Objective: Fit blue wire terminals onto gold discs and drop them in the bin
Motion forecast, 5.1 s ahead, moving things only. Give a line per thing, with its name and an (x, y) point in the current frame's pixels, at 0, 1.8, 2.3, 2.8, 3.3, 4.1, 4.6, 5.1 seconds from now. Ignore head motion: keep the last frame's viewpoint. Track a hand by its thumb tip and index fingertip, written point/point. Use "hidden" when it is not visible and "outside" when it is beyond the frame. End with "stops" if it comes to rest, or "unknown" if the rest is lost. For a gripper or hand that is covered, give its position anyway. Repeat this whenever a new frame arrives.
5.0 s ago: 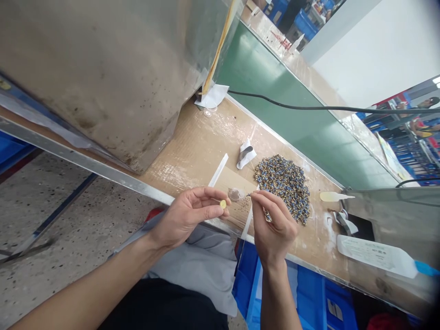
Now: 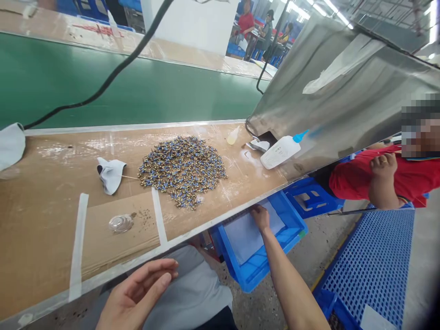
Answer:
gold disc: hidden hidden hidden outside (78, 276) (77, 276) (77, 273) (82, 271)
blue wire terminal: hidden hidden hidden (187, 213) (152, 229) (98, 240) (96, 241) (82, 257)
right hand: (250, 205)/(253, 204) (201, 209)/(200, 212) (198, 213)/(196, 216) (188, 216)/(187, 214) (159, 228)/(155, 224) (112, 233)/(93, 239) (113, 235)/(88, 244) (101, 249)/(69, 263)

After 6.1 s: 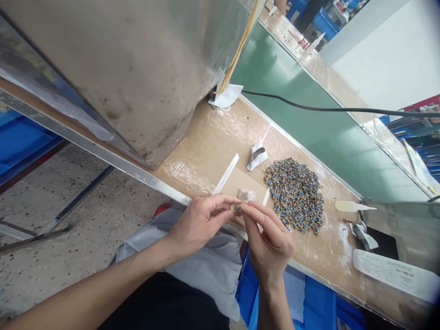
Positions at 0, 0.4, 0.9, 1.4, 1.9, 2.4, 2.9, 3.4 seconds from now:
gold disc: (233, 207) (233, 209) (233, 211) (248, 232) (263, 254) (278, 271) (298, 279) hidden
blue wire terminal: (237, 209) (235, 212) (235, 216) (249, 240) (263, 264) (279, 281) (295, 284) hidden
left hand: (236, 213)/(245, 201) (234, 213)/(245, 201) (234, 215)/(242, 207) (241, 236)/(252, 235) (257, 253)/(262, 258) (272, 273)/(262, 269) (291, 291)/(277, 282) (269, 276)/(255, 270)
right hand: (246, 214)/(240, 209) (245, 218)/(236, 211) (242, 224)/(235, 217) (246, 250)/(245, 244) (268, 259)/(267, 253) (290, 276)/(287, 272) (305, 282)/(296, 274) (291, 261)/(292, 262)

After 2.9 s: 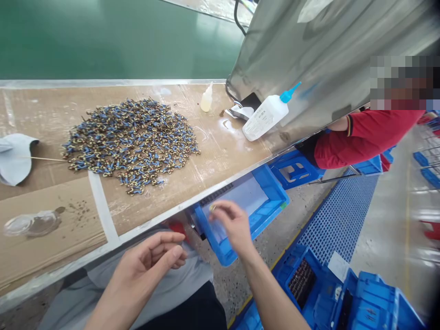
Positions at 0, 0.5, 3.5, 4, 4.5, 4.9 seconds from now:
blue wire terminal: hidden hidden (142, 200) (134, 204) (134, 209) (104, 219)
left hand: (182, 246)/(184, 243) (157, 260)/(164, 257) unknown
right hand: (215, 206)/(213, 204) (235, 181)/(237, 179) (140, 208)/(152, 194) (135, 211)/(141, 202) (138, 210)/(138, 206) (111, 220)/(104, 219)

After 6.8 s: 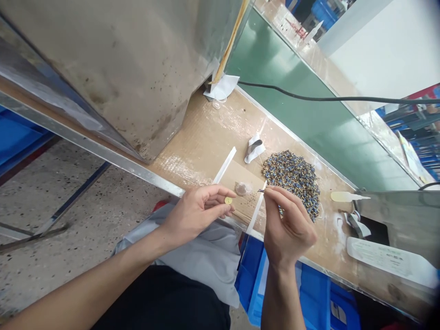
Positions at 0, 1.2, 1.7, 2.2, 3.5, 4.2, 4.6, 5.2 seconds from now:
gold disc: (228, 201) (229, 201) (229, 203) (229, 208) (257, 239) (290, 273) hidden hidden
blue wire terminal: (261, 191) (234, 203) (231, 207) (230, 211) (257, 249) (286, 278) hidden hidden
left hand: (233, 206)/(237, 198) (233, 207)/(244, 196) (231, 210)/(243, 199) (229, 212)/(242, 208) (249, 241)/(248, 247) (296, 278)/(280, 274) (260, 265)/(248, 258) (249, 252)/(241, 251)
right hand: (268, 197)/(264, 193) (241, 207)/(236, 203) (241, 211)/(232, 207) (238, 220)/(230, 214) (263, 243)/(260, 241) (294, 272)/(287, 267) (295, 255)/(295, 256) (310, 261)/(303, 266)

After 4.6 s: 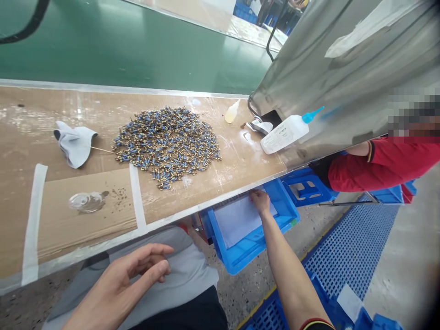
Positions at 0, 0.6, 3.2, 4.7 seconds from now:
left hand: (169, 260)/(174, 255) (143, 264)/(151, 262) unknown
right hand: (250, 189)/(253, 189) (256, 186)/(255, 193) (163, 210)/(165, 200) (57, 220)/(26, 229)

